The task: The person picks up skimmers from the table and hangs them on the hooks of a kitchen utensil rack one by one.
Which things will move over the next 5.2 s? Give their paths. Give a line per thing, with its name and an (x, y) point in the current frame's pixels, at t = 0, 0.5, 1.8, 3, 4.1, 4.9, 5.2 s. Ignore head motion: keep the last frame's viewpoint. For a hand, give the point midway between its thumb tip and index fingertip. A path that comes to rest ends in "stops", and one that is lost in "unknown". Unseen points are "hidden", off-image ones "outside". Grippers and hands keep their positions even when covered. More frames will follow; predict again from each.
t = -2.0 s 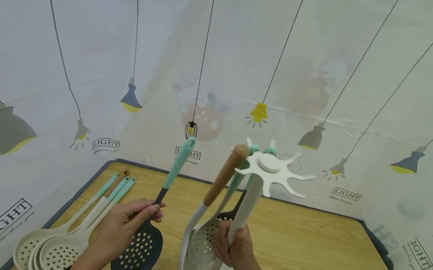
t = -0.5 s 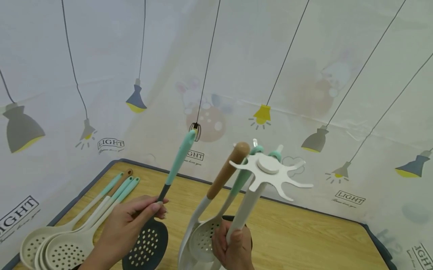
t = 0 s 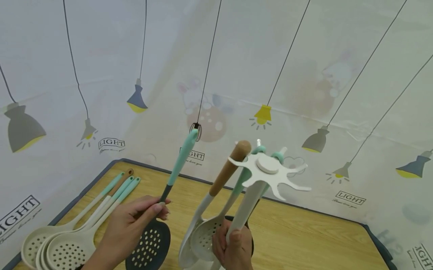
black skimmer with mint handle: (165, 195) (170, 197) (176, 198) (199, 198) (206, 204) (218, 211) (218, 209)
left hand: (169, 199) (173, 201) (178, 203) (200, 200) (206, 209) (212, 220) (205, 215)
right hand: (230, 232) (231, 231) (232, 225) stops

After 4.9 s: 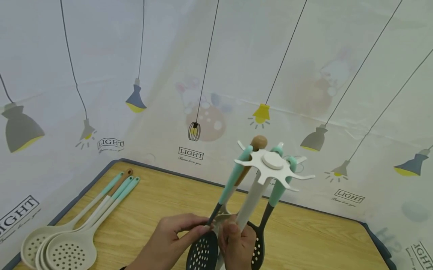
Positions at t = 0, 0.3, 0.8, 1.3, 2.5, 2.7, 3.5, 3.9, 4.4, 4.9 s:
cream skimmer with mint handle: (107, 212) (107, 212) (107, 212) (107, 212) (114, 214) (115, 213) (120, 212) (122, 209) (131, 205) (139, 204)
left hand: (211, 219) (204, 214) (185, 210) (150, 205) (114, 217) (116, 218) (124, 215) (130, 206) (141, 202) (149, 201)

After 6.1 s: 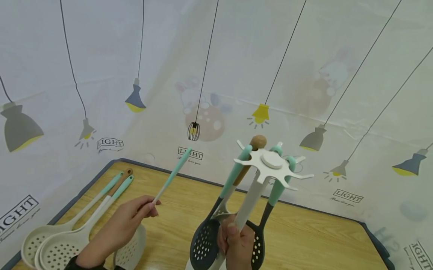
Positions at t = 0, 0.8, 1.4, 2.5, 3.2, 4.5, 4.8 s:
white utensil rack with hooks: (251, 198) (251, 199) (250, 199) (247, 200) (243, 200) (236, 204) (235, 204)
cream skimmer with mint handle: (154, 202) (158, 200) (160, 201) (165, 206) (171, 212) (176, 215) (175, 215)
left hand: (162, 201) (166, 196) (169, 199) (173, 203) (177, 209) (182, 212) (181, 212)
right hand: (228, 222) (231, 225) (231, 228) (230, 228) (224, 229) (216, 236) (216, 235)

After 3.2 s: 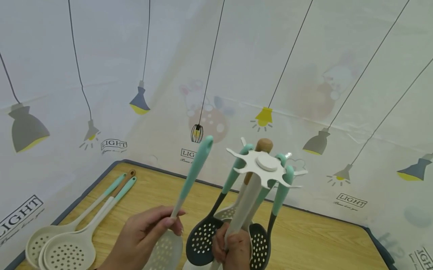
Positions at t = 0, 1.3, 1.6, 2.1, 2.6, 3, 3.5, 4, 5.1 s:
white utensil rack with hooks: (246, 202) (239, 207) stops
cream skimmer with mint handle: (175, 214) (180, 217) (179, 217) (178, 216) (176, 215) (175, 215) (178, 218) (180, 220) (192, 226)
left hand: (180, 211) (185, 214) (184, 214) (183, 213) (180, 212) (179, 213) (181, 218) (184, 219) (196, 224)
right hand: (227, 231) (219, 238) stops

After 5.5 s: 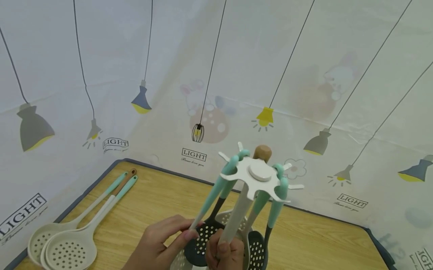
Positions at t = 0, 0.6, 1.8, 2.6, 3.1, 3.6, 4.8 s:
cream skimmer with mint handle: (106, 209) (106, 209) (106, 209) (109, 207) (110, 206) (111, 206) (115, 208)
left hand: (199, 222) (185, 206) (137, 200) (120, 206) (117, 209) (112, 211) (121, 209)

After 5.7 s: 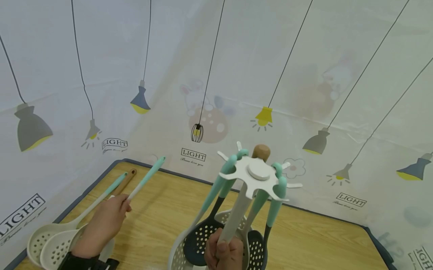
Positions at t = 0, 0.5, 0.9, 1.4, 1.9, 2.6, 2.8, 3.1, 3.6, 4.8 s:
cream skimmer with mint handle: (127, 202) (131, 197) (137, 191) (146, 189) (155, 194) (160, 197) (159, 197) (158, 196) (157, 195) (162, 214)
left hand: (136, 197) (140, 196) (145, 190) (155, 186) (163, 191) (166, 195) (165, 194) (163, 193) (161, 193) (166, 212)

